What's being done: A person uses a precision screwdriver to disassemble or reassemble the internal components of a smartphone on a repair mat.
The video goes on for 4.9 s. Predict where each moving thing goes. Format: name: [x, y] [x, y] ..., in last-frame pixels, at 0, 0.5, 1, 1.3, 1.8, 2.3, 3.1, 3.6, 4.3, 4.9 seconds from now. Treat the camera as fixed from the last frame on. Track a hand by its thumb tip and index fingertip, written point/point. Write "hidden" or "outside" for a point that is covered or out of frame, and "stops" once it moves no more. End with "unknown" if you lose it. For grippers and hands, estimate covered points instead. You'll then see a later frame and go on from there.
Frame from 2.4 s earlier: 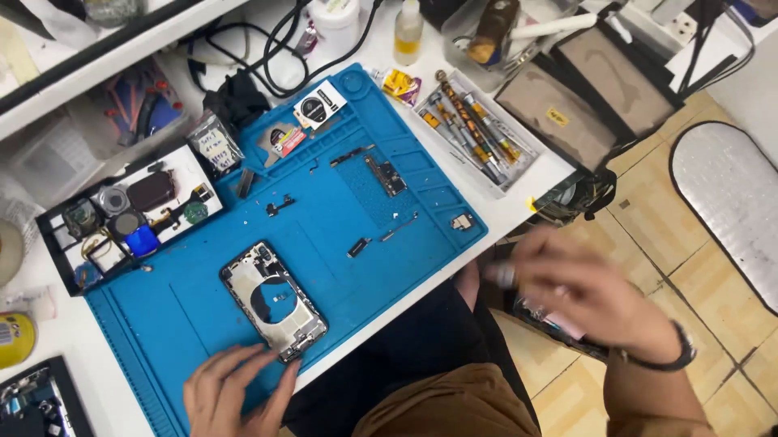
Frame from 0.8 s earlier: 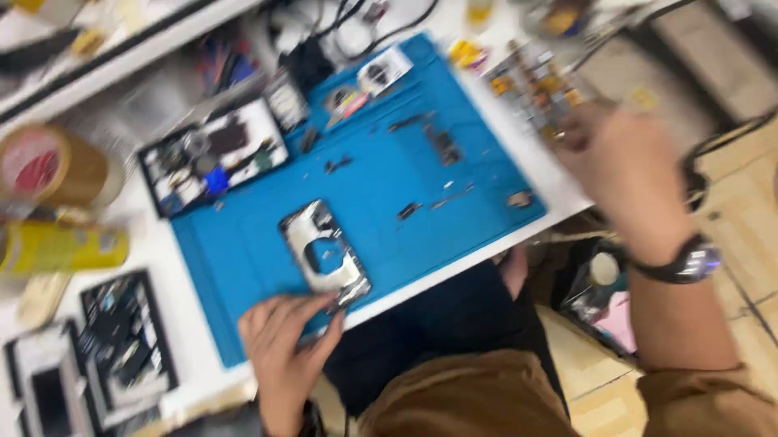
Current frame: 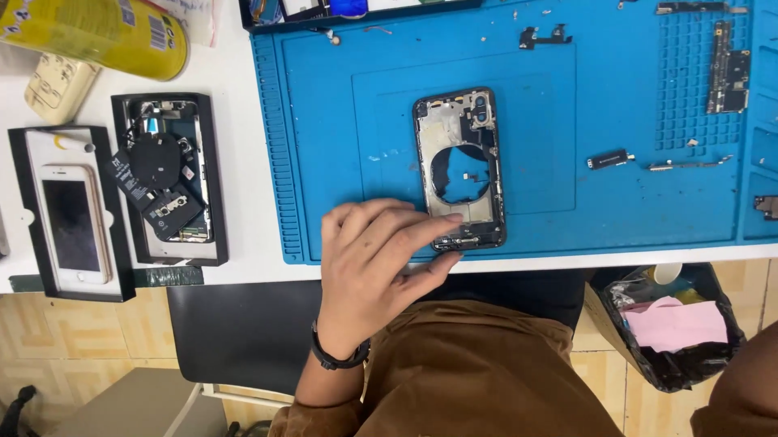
silver and yellow precision screwdriver: hidden [581, 256] [571, 269] [549, 268] [514, 288] [464, 261] [478, 271] [484, 286] [482, 292] [594, 312]
left hand: [458, 248]/[452, 221] [434, 229]/[427, 198] [436, 219]/[426, 192] [435, 218]/[422, 190] [425, 215]/[421, 189] [433, 222]/[409, 193] [435, 238]/[413, 197] [434, 242]/[420, 203] [435, 247]/[426, 212] [439, 249]/[431, 214]

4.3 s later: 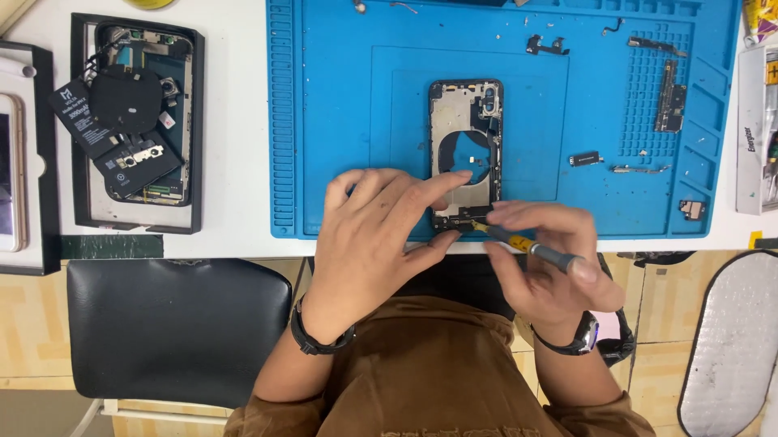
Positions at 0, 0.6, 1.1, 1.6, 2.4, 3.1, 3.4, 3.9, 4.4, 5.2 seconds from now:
silver and yellow precision screwdriver: [525, 245] [593, 276] [650, 294] [648, 289] [670, 301] [522, 221] [506, 232] [476, 238] [478, 254] [494, 248]
left hand: [453, 217]/[462, 176] [459, 218]/[464, 179] [471, 228]/[474, 191] [471, 232]/[477, 193] [477, 229]/[478, 195] [453, 217]/[461, 184] [450, 216]/[457, 187] [448, 214]/[453, 185] [446, 216]/[453, 185] [448, 223]/[457, 190]
right hand: [490, 249]/[579, 260] [554, 254]/[572, 249] [623, 267]/[642, 250] [625, 256]/[642, 242] [642, 281]/[647, 256] [498, 223]/[573, 225] [482, 229]/[550, 244] [447, 245]/[511, 256] [469, 266]/[505, 271] [480, 249]/[542, 260]

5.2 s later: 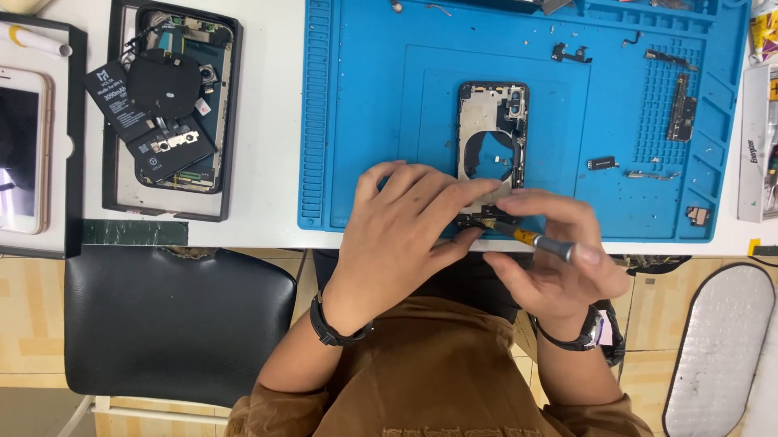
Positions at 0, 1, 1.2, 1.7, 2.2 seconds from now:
silver and yellow precision screwdriver: [529, 238] [559, 232] [547, 229] [618, 269] [671, 293]
left hand: [474, 217]/[488, 183] [476, 216]/[491, 184] [476, 216]/[491, 183] [489, 217]/[497, 180] [498, 224]/[502, 187]
right hand: [509, 241]/[585, 246] [528, 228]/[624, 237] [521, 227]/[608, 235] [568, 246]/[751, 247] [643, 258]/[665, 249]

